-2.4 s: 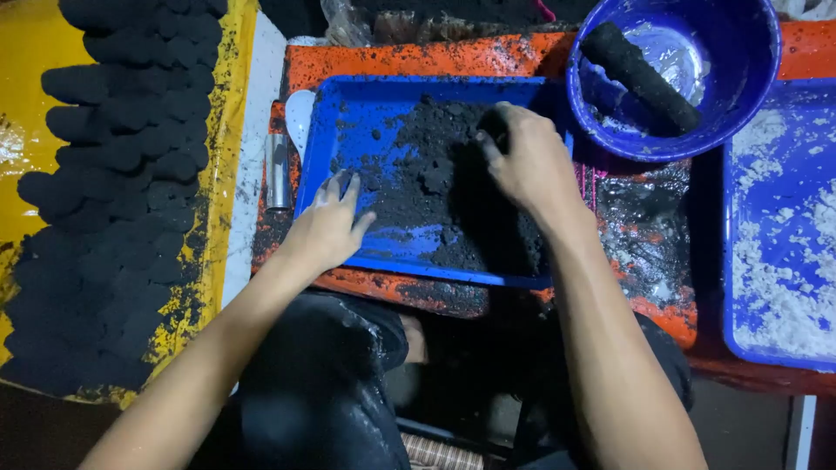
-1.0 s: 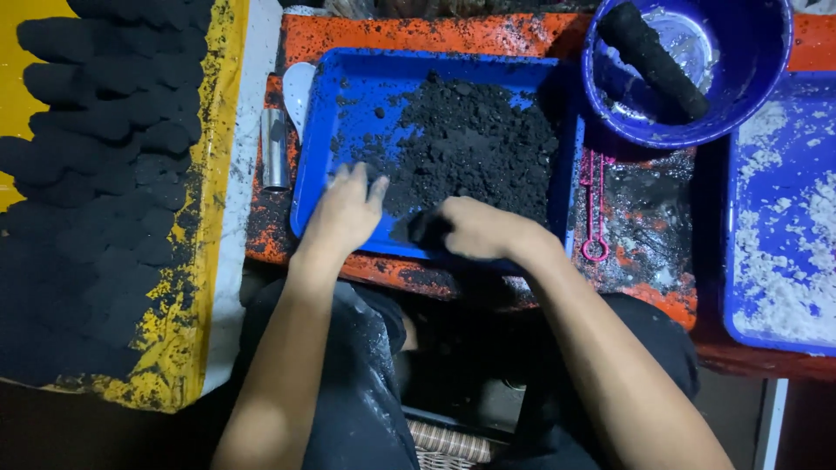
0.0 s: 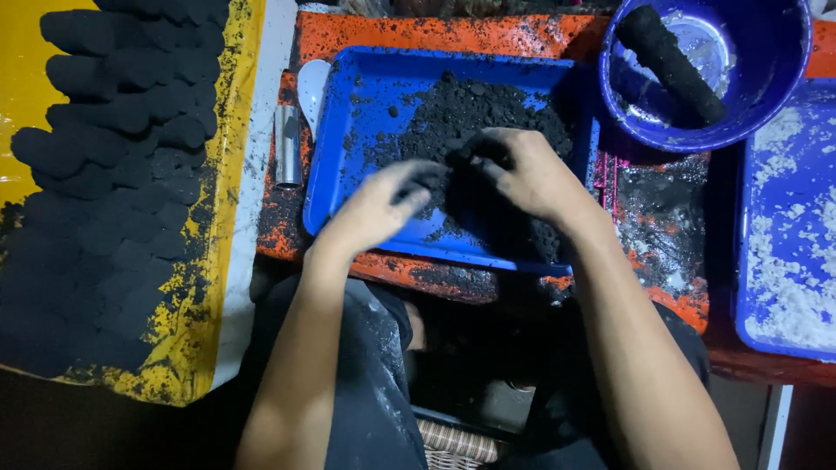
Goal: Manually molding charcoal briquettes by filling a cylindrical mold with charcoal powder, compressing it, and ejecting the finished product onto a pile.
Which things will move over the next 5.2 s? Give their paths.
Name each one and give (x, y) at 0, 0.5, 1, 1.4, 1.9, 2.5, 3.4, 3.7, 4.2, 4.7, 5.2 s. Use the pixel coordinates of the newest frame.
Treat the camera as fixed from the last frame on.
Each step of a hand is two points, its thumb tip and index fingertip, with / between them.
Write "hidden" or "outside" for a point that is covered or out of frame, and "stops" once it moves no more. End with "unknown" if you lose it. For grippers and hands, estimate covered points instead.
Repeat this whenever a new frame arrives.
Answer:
damp black charcoal powder: (477, 150) (481, 149) (494, 151) (492, 150) (493, 148) (474, 141) (486, 151) (490, 153) (476, 157) (464, 157) (457, 160)
left hand: (426, 194)/(438, 170) (469, 214)/(421, 117) (450, 161)/(452, 114) (446, 142)/(429, 157) (464, 90)/(454, 104) (442, 111)/(422, 102) (449, 97)/(438, 97) (417, 80)/(422, 68) (338, 104)/(310, 83) (326, 112)/(315, 104) (316, 111)/(314, 117)
right hand: (473, 164)/(471, 142) (497, 164)/(492, 138) (505, 157)/(497, 131) (518, 144)/(512, 119) (522, 141)/(521, 115) (447, 204)/(459, 98) (432, 140)/(449, 137) (438, 152)/(436, 110) (370, 194)/(378, 157) (355, 205)/(365, 203) (341, 139)/(346, 122)

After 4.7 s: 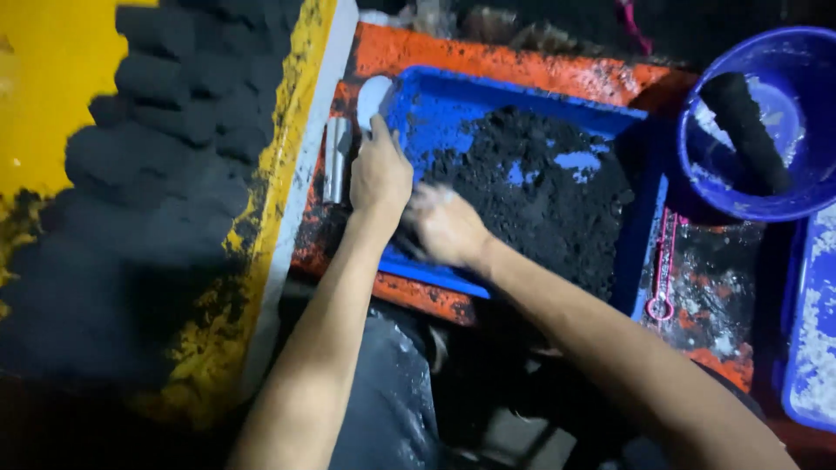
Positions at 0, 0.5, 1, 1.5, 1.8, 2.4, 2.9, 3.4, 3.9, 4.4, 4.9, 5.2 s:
blue plastic mixing tray: (515, 191) (516, 194) (514, 195) (514, 191) (514, 192) (512, 191) (529, 214) (530, 213) (529, 214) (531, 213) (529, 216) (524, 213)
damp black charcoal powder: (529, 196) (526, 198) (507, 191) (521, 201) (525, 203) (517, 202) (531, 222) (534, 222) (530, 216) (534, 225) (527, 227) (526, 230)
left hand: (392, 133)/(379, 122) (383, 131)/(374, 135) (381, 124)/(382, 136) (382, 120)/(361, 122) (381, 119)/(371, 130) (383, 124)/(378, 133) (394, 151)/(397, 165) (387, 150)/(395, 168) (392, 151)/(395, 167) (394, 152)/(400, 174) (488, 146)/(466, 100) (463, 135)/(437, 91)
right hand: (407, 231)/(417, 229) (403, 162)/(408, 144) (535, 152)/(559, 103) (392, 171)/(399, 141) (395, 231)/(414, 219) (417, 135)/(438, 139) (444, 222)/(460, 166) (460, 181)/(452, 124) (432, 188)/(413, 168) (464, 288)/(442, 275) (576, 210)/(589, 171) (590, 225)/(623, 211)

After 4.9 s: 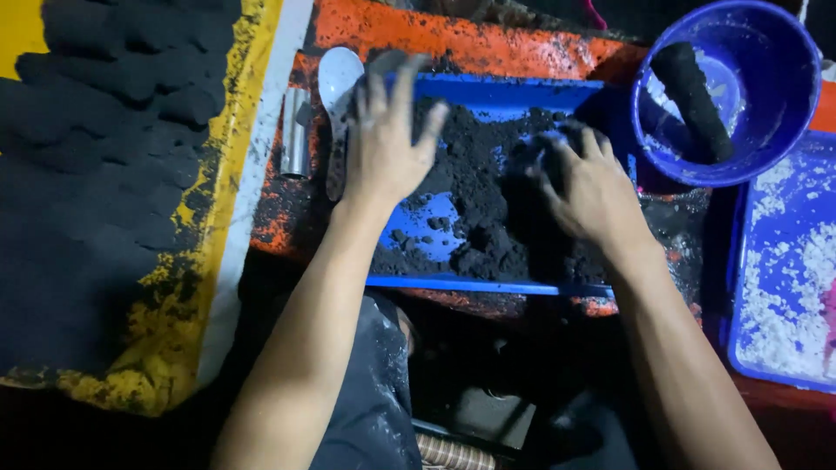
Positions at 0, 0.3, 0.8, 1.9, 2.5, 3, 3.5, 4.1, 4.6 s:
damp black charcoal powder: (490, 193) (488, 196) (495, 197) (491, 195) (492, 186) (497, 181) (492, 190) (471, 190) (491, 200)
left hand: (446, 104)/(422, 56) (422, 99)/(395, 53) (471, 186)/(436, 162) (518, 153)/(516, 136) (496, 157)/(489, 125) (511, 216)/(517, 191) (491, 133)/(471, 145) (445, 127)/(397, 99) (507, 182)/(511, 173)
right hand: (535, 171)/(547, 132) (549, 188)/(580, 174) (531, 257)/(582, 238) (508, 159)/(506, 176) (507, 131)/(505, 124) (558, 127)/(552, 112) (512, 165)/(517, 123) (467, 159)/(481, 127) (507, 129)/(498, 119)

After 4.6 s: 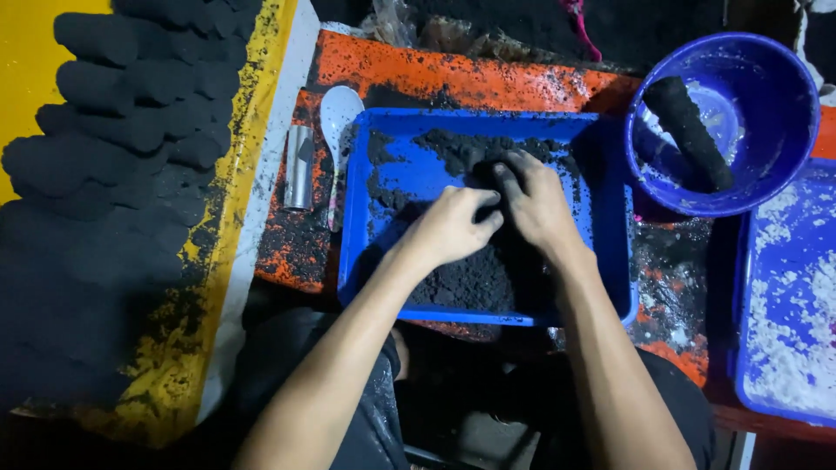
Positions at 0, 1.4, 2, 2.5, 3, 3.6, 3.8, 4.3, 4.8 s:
left hand: (501, 219)/(505, 209) (516, 258)/(499, 260) (497, 212)/(490, 211) (476, 211)/(479, 170) (473, 199)/(463, 201) (440, 192)/(419, 152) (489, 226)/(498, 196) (446, 181)/(390, 139) (502, 210)/(502, 176)
right hand: (499, 167)/(491, 157) (515, 182)/(516, 162) (520, 185)/(520, 161) (512, 187)/(510, 163) (507, 193)/(506, 164) (524, 178)/(529, 150) (521, 180)/(527, 149) (527, 174)/(529, 152) (519, 165)/(537, 134)

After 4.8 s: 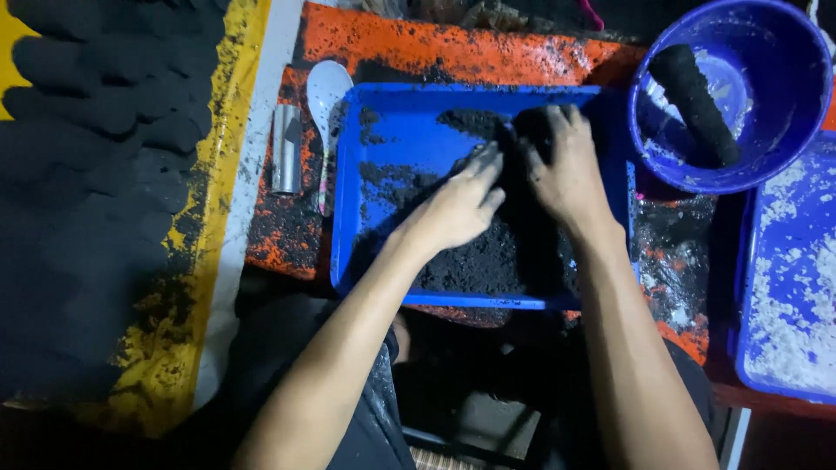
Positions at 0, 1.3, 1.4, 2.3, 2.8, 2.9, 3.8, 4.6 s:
left hand: (503, 193)/(502, 157) (511, 162)/(508, 172) (490, 153)/(487, 154) (408, 129)/(420, 125) (403, 107)/(404, 105) (412, 111)/(409, 108) (426, 122)/(423, 121) (430, 126)/(429, 124)
right hand: (520, 145)/(540, 112) (530, 154)/(521, 155) (559, 155)/(548, 147) (429, 167)/(429, 125) (357, 243)/(362, 236) (352, 267)/(364, 266) (356, 298)/(371, 287) (498, 154)/(508, 173)

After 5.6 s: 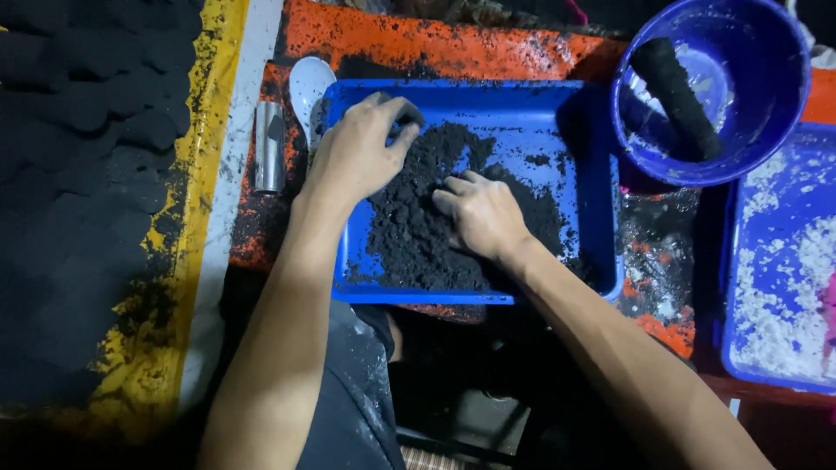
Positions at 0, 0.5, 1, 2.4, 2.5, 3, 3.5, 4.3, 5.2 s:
damp black charcoal powder: (451, 211) (459, 220) (484, 223) (494, 218) (493, 217) (487, 215) stops
left hand: (409, 126)/(412, 116) (424, 145)/(420, 107) (484, 261)/(491, 160) (511, 168)/(488, 174) (517, 177)/(499, 149) (495, 181)/(478, 172) (481, 191)/(474, 162) (468, 179)/(455, 180) (478, 187)/(462, 207)
right hand: (448, 226)/(440, 202) (467, 150)/(469, 147) (525, 184)/(535, 172) (534, 164)/(533, 140) (536, 158)/(533, 140) (539, 162)/(540, 149) (534, 155)/(533, 143) (526, 159)/(525, 141) (523, 156)/(524, 142)

